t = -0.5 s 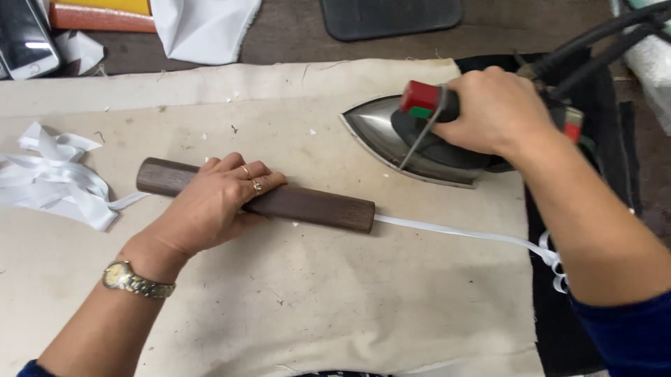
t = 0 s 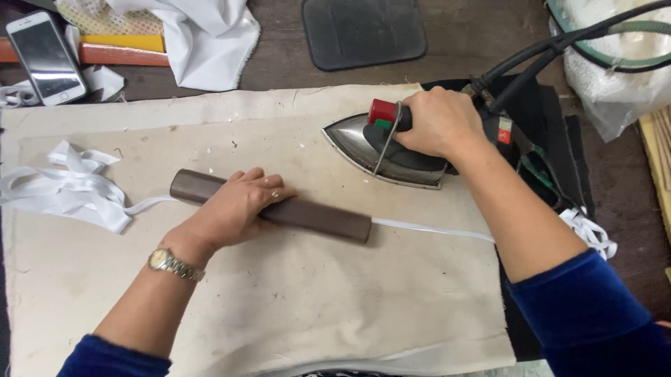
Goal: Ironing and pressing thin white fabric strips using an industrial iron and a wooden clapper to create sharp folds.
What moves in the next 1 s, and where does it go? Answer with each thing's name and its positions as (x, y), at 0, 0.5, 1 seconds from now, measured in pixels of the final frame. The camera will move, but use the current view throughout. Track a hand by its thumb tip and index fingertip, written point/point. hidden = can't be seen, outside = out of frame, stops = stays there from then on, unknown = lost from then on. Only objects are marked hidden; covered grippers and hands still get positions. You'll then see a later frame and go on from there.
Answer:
dark wooden clapper: (270, 206) (292, 214) (133, 325)
left hand: (273, 230)/(294, 196) (286, 234)/(313, 198) (152, 350)/(165, 298)
right hand: (399, 135)/(407, 124) (393, 131)/(399, 116) (397, 139)/(401, 110)

